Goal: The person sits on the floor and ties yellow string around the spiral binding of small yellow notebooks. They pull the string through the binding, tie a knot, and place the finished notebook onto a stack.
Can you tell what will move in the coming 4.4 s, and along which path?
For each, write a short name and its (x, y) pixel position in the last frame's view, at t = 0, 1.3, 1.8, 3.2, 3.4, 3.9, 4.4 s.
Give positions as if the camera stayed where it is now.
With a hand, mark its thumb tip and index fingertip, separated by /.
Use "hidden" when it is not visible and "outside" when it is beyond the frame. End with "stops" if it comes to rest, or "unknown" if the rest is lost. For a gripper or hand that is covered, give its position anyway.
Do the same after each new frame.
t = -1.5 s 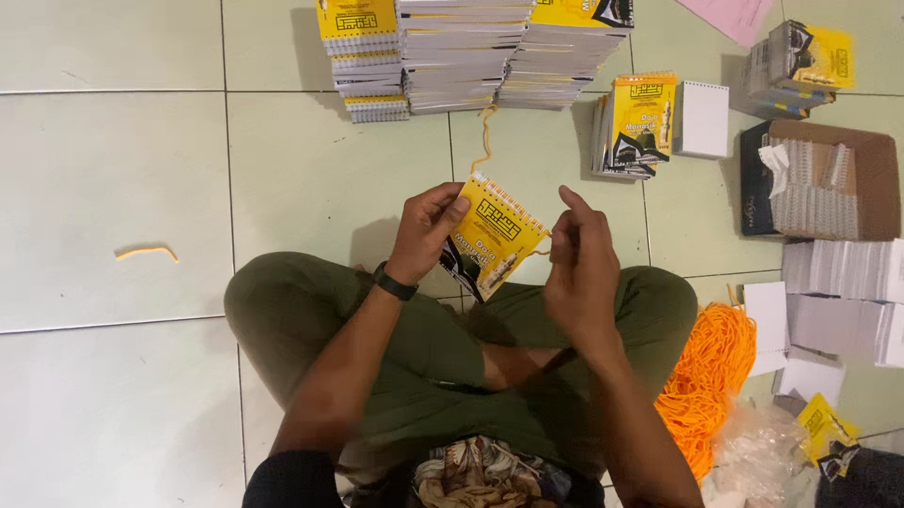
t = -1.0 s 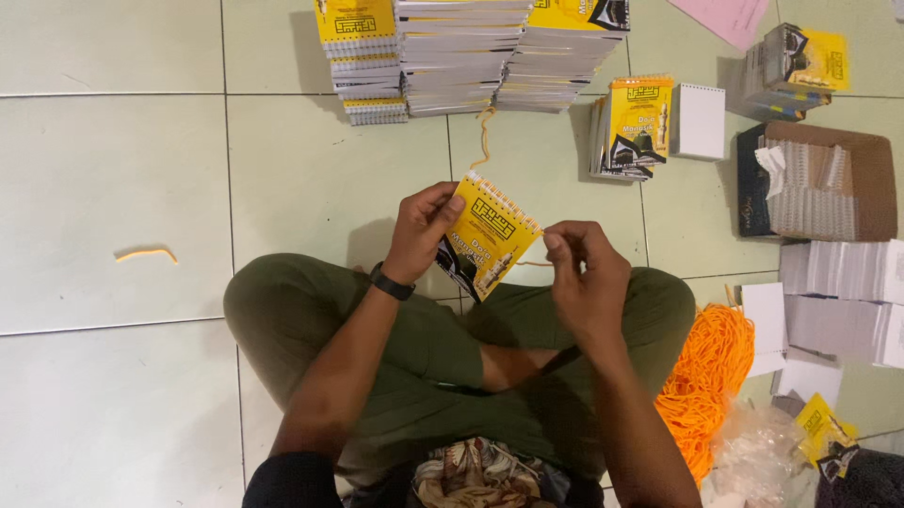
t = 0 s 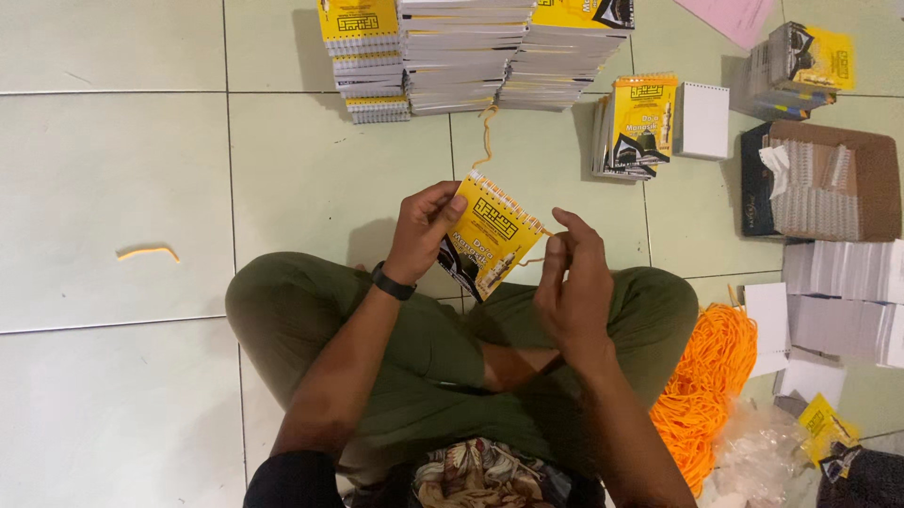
yellow spiral notebook: (489, 236) (486, 237) (486, 239) (466, 224) (411, 193) (425, 204) (445, 249)
yellow-orange string: (534, 261) (532, 264) (528, 263) (514, 268) (501, 262) (497, 250) (555, 237)
left hand: (461, 195)/(478, 189) (459, 197)/(476, 190) (460, 199)/(477, 190) (432, 182)/(450, 177) (376, 160)/(392, 156) (398, 170)/(407, 161) (454, 180)/(462, 180)
right hand: (561, 244)/(562, 213) (557, 240)/(555, 203) (539, 236)/(561, 187) (543, 236)/(543, 220) (542, 227)/(543, 229) (481, 145)/(485, 145) (463, 196)/(464, 198)

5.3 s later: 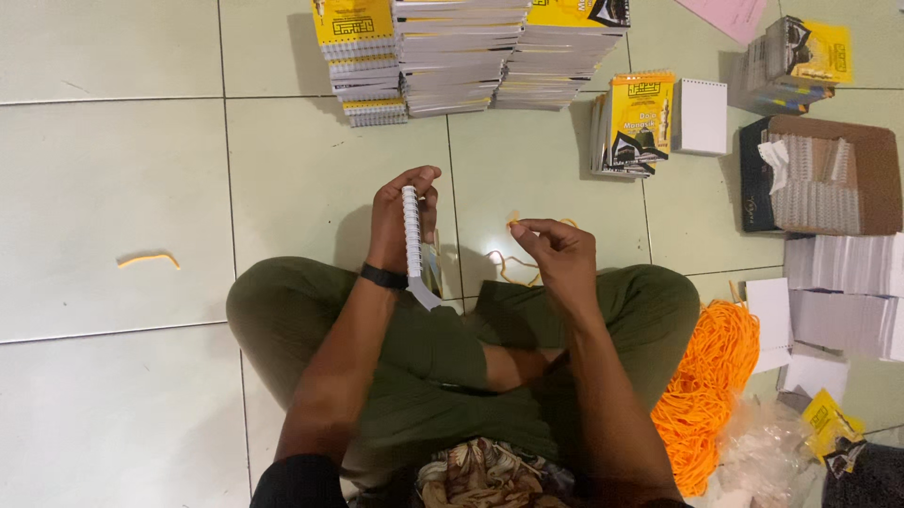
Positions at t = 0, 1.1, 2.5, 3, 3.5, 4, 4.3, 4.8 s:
yellow spiral notebook: (418, 247) (366, 238) (383, 246) (376, 246) (370, 252) (281, 252) hidden (396, 247)
yellow-orange string: (520, 265) (483, 258) (485, 237) (478, 258) (477, 259) (541, 236) (547, 233) (421, 202)
left hand: (431, 175)/(439, 175) (406, 185)/(453, 201) (399, 179)/(434, 203) (398, 178)/(433, 200) (395, 177)/(431, 199) (389, 174)/(439, 180) (447, 177)/(457, 172) (280, 143)/(294, 147)
right hand: (515, 231)/(518, 226) (471, 235)/(471, 229) (460, 236)/(478, 181) (492, 232)/(484, 191) (486, 229)/(490, 191) (471, 224)/(483, 180) (492, 225)/(499, 183) (470, 222)/(471, 206)

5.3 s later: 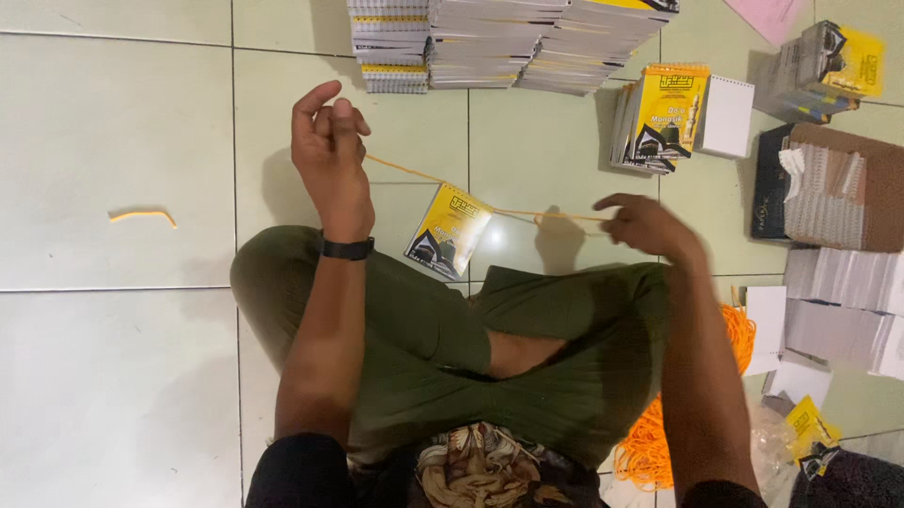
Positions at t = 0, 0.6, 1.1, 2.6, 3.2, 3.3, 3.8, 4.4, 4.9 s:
yellow-orange string: (473, 202) (504, 211) (496, 178) (477, 204) (484, 207) (481, 206) (506, 224) (498, 209) (496, 219)
left hand: (340, 101)/(337, 89) (429, 140)/(421, 117) (488, 190)/(491, 191) (470, 163)/(477, 164) (476, 167)/(483, 168) (481, 169)/(489, 170) (503, 203)/(507, 203) (500, 186)/(500, 194) (492, 219)/(496, 217)
right hand: (602, 227)/(593, 215) (622, 182)/(620, 180) (508, 186)/(506, 182) (504, 254)/(484, 214) (506, 256)/(483, 215) (505, 246)/(491, 208) (503, 203)/(507, 196) (509, 205)/(510, 211) (507, 203)/(504, 207)

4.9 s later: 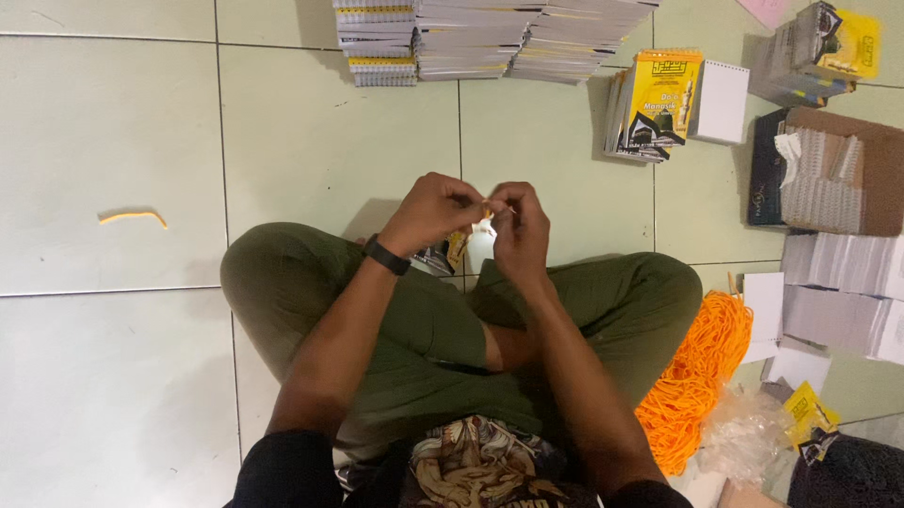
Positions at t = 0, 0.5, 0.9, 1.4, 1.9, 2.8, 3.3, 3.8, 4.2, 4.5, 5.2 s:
yellow spiral notebook: (448, 251) (448, 251) (448, 251) (448, 251) (448, 251) (448, 251) (448, 251) (448, 251) (474, 242) (544, 243) (518, 397)
yellow-orange string: (487, 214) (500, 201) (497, 201) (495, 220) (493, 206) (502, 209) (506, 223) (508, 222) (630, 219) (702, 184) (583, 205)
left hand: (484, 214)/(488, 213) (495, 192)/(506, 182) (493, 191)/(499, 185) (501, 188)/(511, 187) (489, 181)/(491, 185) (493, 183)/(485, 185) (498, 218)/(491, 217) (496, 215)/(496, 231) (461, 220)/(454, 187) (489, 201)/(482, 200) (520, 337)/(503, 354)
right hand: (498, 198)/(495, 203) (508, 186)/(505, 188) (500, 192)/(499, 191) (512, 186)/(500, 190) (500, 194)/(496, 194) (502, 190)/(503, 197) (506, 188)/(507, 217) (513, 196)/(529, 234) (767, 198)/(749, 232) outside/(880, 161) (686, 49)/(687, 55)

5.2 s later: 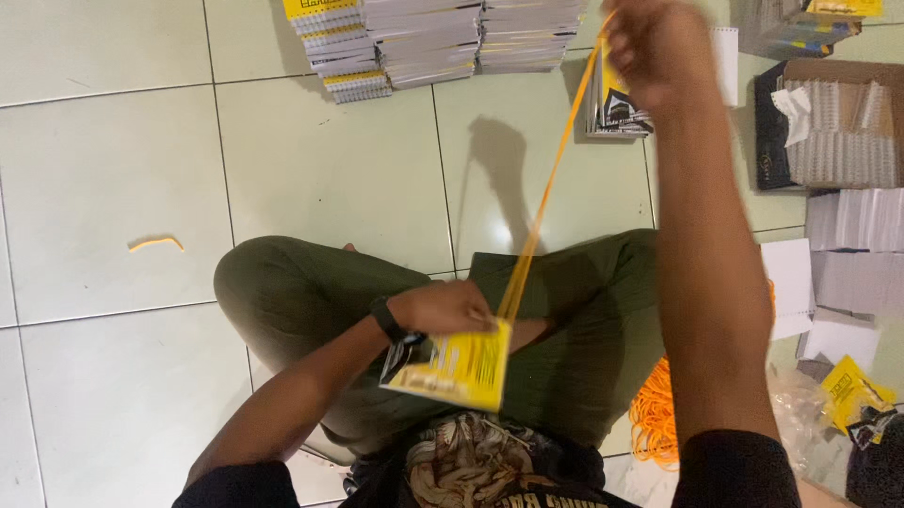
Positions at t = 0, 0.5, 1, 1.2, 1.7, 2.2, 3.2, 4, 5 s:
yellow spiral notebook: (449, 363) (396, 178) (513, 360) (490, 277) (521, 277) (498, 275) (459, 277) (451, 284) (467, 245)
yellow-orange string: (551, 183) (558, 177) (534, 265) (518, 221) (526, 225) (494, 243) (467, 230) (484, 226) (485, 210)
left hand: (495, 319)/(482, 338) (361, 135)/(377, 152) (530, 303)/(535, 313) (476, 221)/(487, 227) (473, 216)/(497, 212) (483, 247)/(493, 213) (447, 238)/(452, 231) (470, 235)/(485, 225) (451, 222)/(461, 204)
right hand: (626, 12)/(628, 19) (698, 209)/(690, 205) (506, 173)/(507, 174) (514, 221)/(516, 210) (575, 237)/(556, 232) (502, 242)/(499, 242) (478, 240)/(469, 233) (499, 210)/(497, 217) (485, 236)/(504, 226)

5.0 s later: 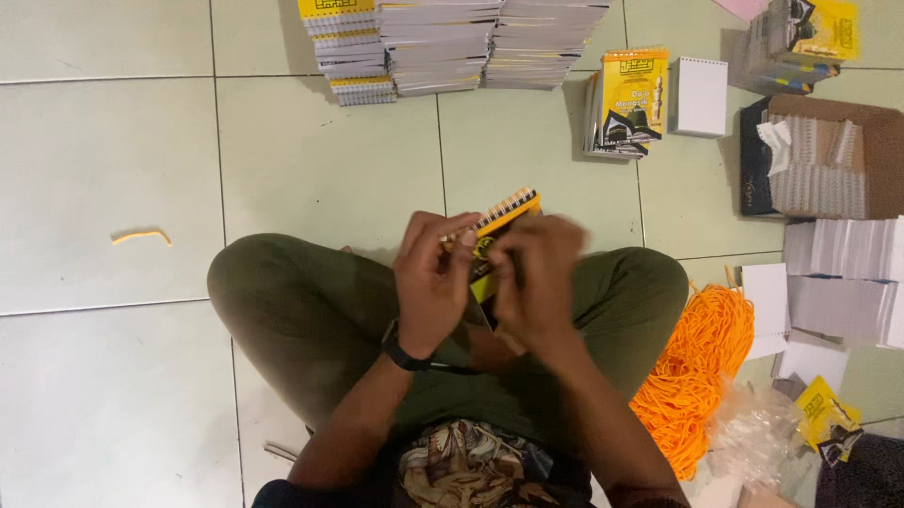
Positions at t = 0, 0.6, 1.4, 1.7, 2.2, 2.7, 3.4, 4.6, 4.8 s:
yellow spiral notebook: (490, 254) (656, 77) (682, 72) (675, 153) (667, 160) stops
yellow-orange string: (497, 220) (661, 37) (696, 37) (686, 124) (678, 128) stops
small stack of yellow notebooks: (631, 99) (631, 99) (671, 77) (666, 160) (657, 168) (664, 168) stops
yellow spiral notebook: hidden outside outside outside outside outside (460, 202) (482, 253) (473, 251)
yellow-orange string: hidden hidden hidden hidden hidden hidden hidden (661, 173) (653, 336)
left hand: (460, 231)/(471, 213) (434, 174)/(426, 161) (440, 189)/(439, 169) (442, 191)/(443, 171) (449, 191)/(447, 175) (447, 192)/(448, 177) (449, 187)/(447, 178) (483, 218)/(497, 209) (476, 214)/(492, 205)
right hand: (492, 246)/(512, 237) (639, 108)/(666, 75) (634, 110)/(710, 74) (645, 167)/(700, 152) (646, 148)/(704, 129) outside (550, 238)/(561, 230) (684, 182)/(658, 190) (526, 219)/(511, 224)

